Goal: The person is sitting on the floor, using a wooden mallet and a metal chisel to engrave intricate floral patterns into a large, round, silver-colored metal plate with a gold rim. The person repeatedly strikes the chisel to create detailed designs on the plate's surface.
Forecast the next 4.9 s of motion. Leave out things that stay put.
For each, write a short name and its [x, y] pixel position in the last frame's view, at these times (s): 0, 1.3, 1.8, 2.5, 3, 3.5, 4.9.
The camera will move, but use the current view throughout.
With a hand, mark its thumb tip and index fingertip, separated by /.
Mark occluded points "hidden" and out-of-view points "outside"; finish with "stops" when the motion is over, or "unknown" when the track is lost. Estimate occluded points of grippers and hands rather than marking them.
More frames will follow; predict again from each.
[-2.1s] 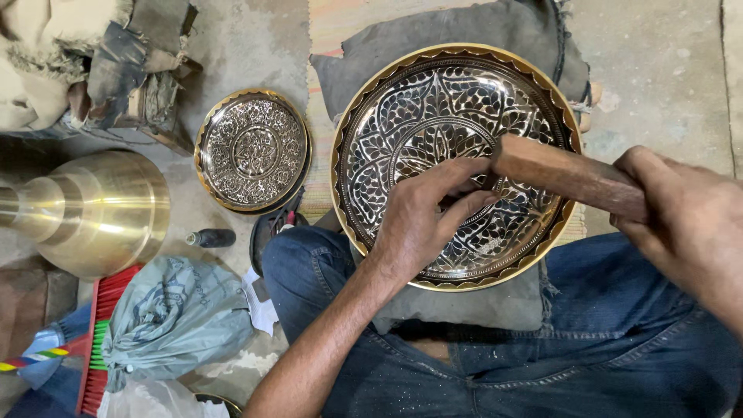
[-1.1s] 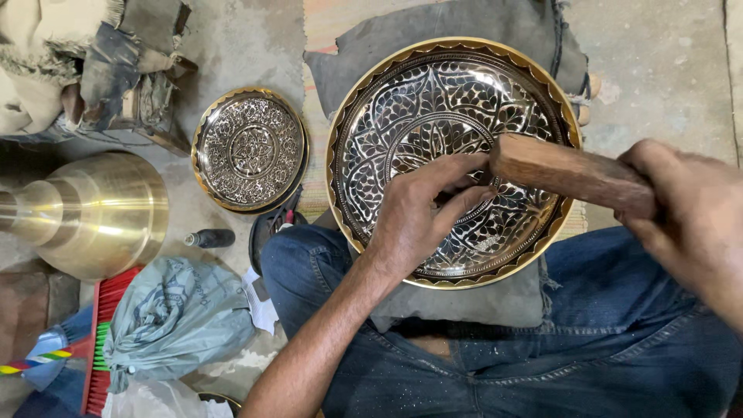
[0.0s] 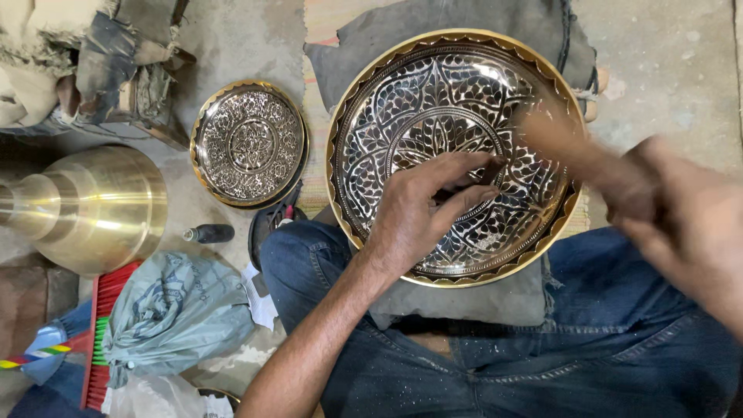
wooden mallet stick: [589, 161] [571, 178] [572, 173] [576, 168] [573, 164] [572, 164] [611, 125]
small metal chisel: [491, 170] [481, 176] [479, 174] [478, 172] [477, 171] [476, 170] [391, 173]
left hand: [487, 195]/[488, 158] [483, 195]/[483, 158] [480, 194]/[479, 157] [474, 192]/[475, 159] [475, 192]/[473, 160] [475, 193]/[471, 159] [405, 188]/[390, 167]
right hand: [623, 220]/[625, 179] [621, 214]/[620, 184] [622, 206]/[623, 175] [626, 205]/[616, 175] [619, 202]/[615, 166] [613, 202]/[609, 171] [572, 176]/[595, 135]

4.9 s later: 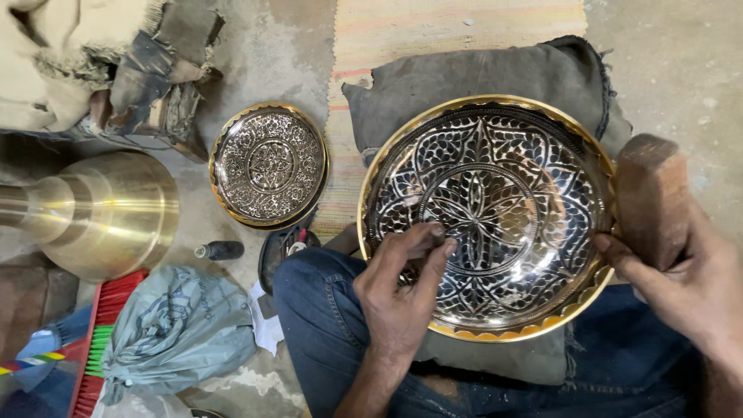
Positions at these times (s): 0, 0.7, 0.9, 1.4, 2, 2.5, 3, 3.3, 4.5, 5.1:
large engraved plate with gold rim: [488, 217] [518, 230] stops
wooden mallet stick: [650, 203] [722, 237] [685, 185] [578, 166] [580, 180] [579, 169] [587, 148] [584, 160] [600, 145] [587, 185]
small metal chisel: [434, 235] [495, 203] [495, 208] [485, 206] [481, 211] [491, 206] [496, 200] [497, 199] [501, 201] [499, 208]
left hand: [447, 251]/[434, 230] [510, 223]/[497, 188] [508, 228]/[493, 194] [500, 223]/[488, 191] [503, 219]/[488, 190] [503, 220]/[491, 189] [506, 219]/[493, 188] stops
right hand: [607, 248]/[632, 210] [667, 269]/[722, 249] [680, 233]/[732, 181] [628, 197]/[647, 144] [637, 191]/[649, 137] [627, 185]/[652, 147] [635, 199]/[653, 154] [638, 210]/[650, 160] [642, 209]/[657, 170] [645, 226]/[659, 181]

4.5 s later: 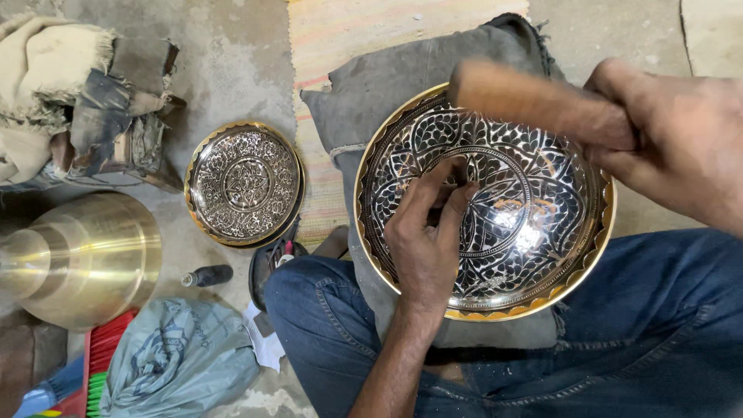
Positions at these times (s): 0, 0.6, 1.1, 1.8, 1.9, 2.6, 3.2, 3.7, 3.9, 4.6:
wooden mallet stick: [543, 107] [539, 146] [538, 145] [518, 145] [518, 134] [531, 143] [585, 62] [539, 161] stops
small metal chisel: [460, 173] [459, 180] [442, 189] [449, 189] [448, 185] [450, 188] [450, 185] [450, 194] [452, 189] [456, 190]
left hand: [465, 191]/[456, 164] [466, 194]/[456, 162] [460, 199]/[446, 171] [456, 204]/[443, 179] [457, 201]/[441, 176] [460, 202]/[445, 177] [459, 203]/[449, 181] [460, 202]/[447, 176] [460, 203]/[446, 175] [462, 206]/[451, 181]
right hand: [591, 159]/[597, 121] [597, 175]/[602, 132] [591, 175]/[598, 131] [588, 165]/[568, 107] [593, 154]/[574, 97] [584, 155]/[583, 109] [577, 123]/[589, 64] [597, 178]/[592, 136] [596, 173]/[586, 125] [592, 184]/[587, 141]

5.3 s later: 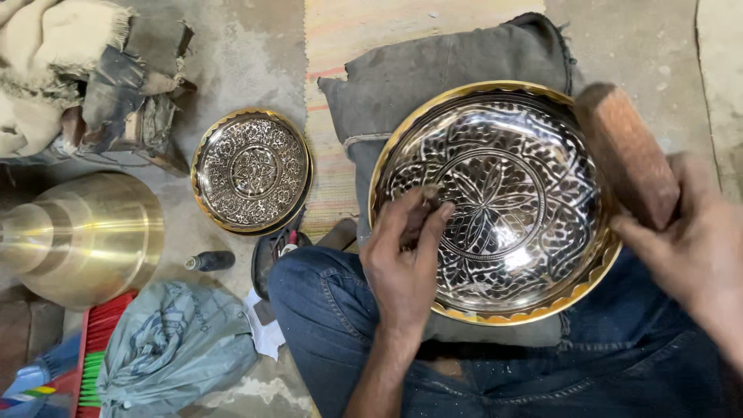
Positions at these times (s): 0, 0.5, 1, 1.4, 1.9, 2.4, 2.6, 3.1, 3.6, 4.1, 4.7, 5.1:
wooden mallet stick: [627, 153] [604, 164] [557, 143] [569, 106] [557, 140] [561, 165] [558, 166] [564, 167] [564, 170] [572, 146] [565, 173] [567, 180]
small metal chisel: [431, 197] [465, 193] [471, 190] [471, 189] [472, 189] [475, 193] [475, 194] [476, 193] [478, 196] [482, 194] [480, 198] [481, 203]
left hand: [444, 210]/[426, 186] [479, 210]/[465, 185] [482, 209]/[465, 183] [482, 208]/[466, 183] [477, 208]/[467, 180] [478, 206]/[470, 177] [476, 207]/[469, 177] [479, 208]/[473, 178] [483, 207]/[474, 180] [484, 212]/[476, 182] stops
right hand: [611, 217]/[644, 173] [640, 210]/[655, 150] [609, 172]/[613, 121] [614, 167]/[620, 117] [614, 179]/[618, 127] [621, 184]/[620, 134] [618, 190]/[619, 142] [622, 185]/[624, 152] [617, 193]/[619, 147] [617, 194]/[625, 158] [616, 205]/[618, 162] [619, 199]/[618, 157]

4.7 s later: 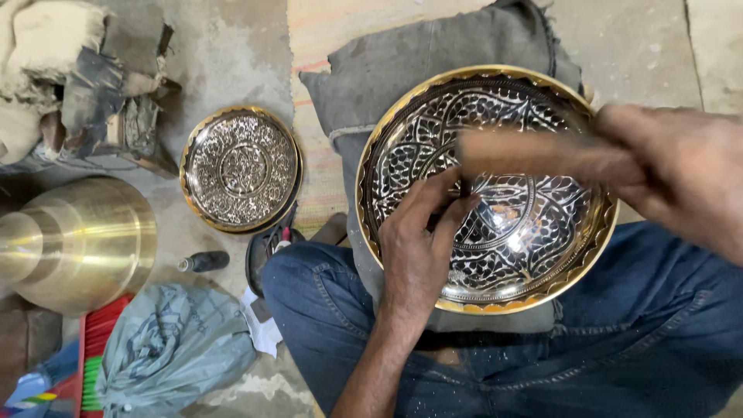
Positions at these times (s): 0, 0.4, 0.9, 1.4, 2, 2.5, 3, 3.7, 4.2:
wooden mallet stick: [551, 157] [554, 165] [552, 167] [556, 153] [550, 176] [535, 187] [553, 154] [545, 161] [564, 137]
small metal chisel: [464, 187] [466, 192] [466, 194] [469, 190] [444, 198] [455, 203] [456, 194] stops
left hand: [468, 202]/[461, 171] [466, 204]/[460, 172] [467, 207]/[465, 174] [465, 210]/[462, 176] [453, 216]/[444, 186] [459, 215]/[452, 186] [459, 215]/[450, 182] [460, 214]/[452, 184] [459, 213]/[456, 182]
right hand: [604, 188]/[605, 143] [607, 181]/[604, 138] [613, 192]/[610, 150] [613, 203]/[606, 160] [607, 206]/[608, 164] [587, 218]/[584, 174] [600, 202]/[595, 158] [599, 203]/[604, 170] [588, 189]/[597, 158]

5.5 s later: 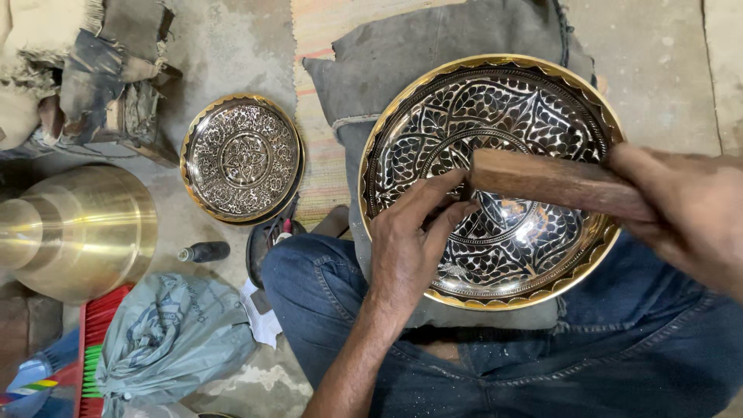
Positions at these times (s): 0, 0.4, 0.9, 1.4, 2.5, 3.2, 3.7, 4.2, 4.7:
large engraved plate with gold rim: [493, 181] [493, 181] [493, 181] [493, 181] [500, 182] [513, 175] stops
wooden mallet stick: [563, 185] [561, 169] [530, 160] [539, 160] [622, 71] [625, 132] [641, 137] [635, 168] [620, 175]
small metal chisel: [467, 190] [448, 178] [449, 192] [455, 188] [469, 229] [522, 168] [518, 164] [535, 167] [542, 168]
left hand: [465, 207]/[461, 173] [453, 199]/[447, 166] [453, 199]/[443, 166] [458, 201]/[449, 169] [496, 248]/[480, 219] [522, 188]/[516, 150] [522, 188]/[519, 154] [532, 191]/[535, 155] [536, 197]/[542, 155]
right hand: [629, 213]/[617, 174] [614, 205]/[613, 164] [592, 181]/[590, 133] [603, 184]/[604, 127] [621, 146]/[649, 88] [656, 176]/[679, 113] [668, 178]/[690, 125] [670, 210]/[688, 150] [666, 228]/[677, 176]

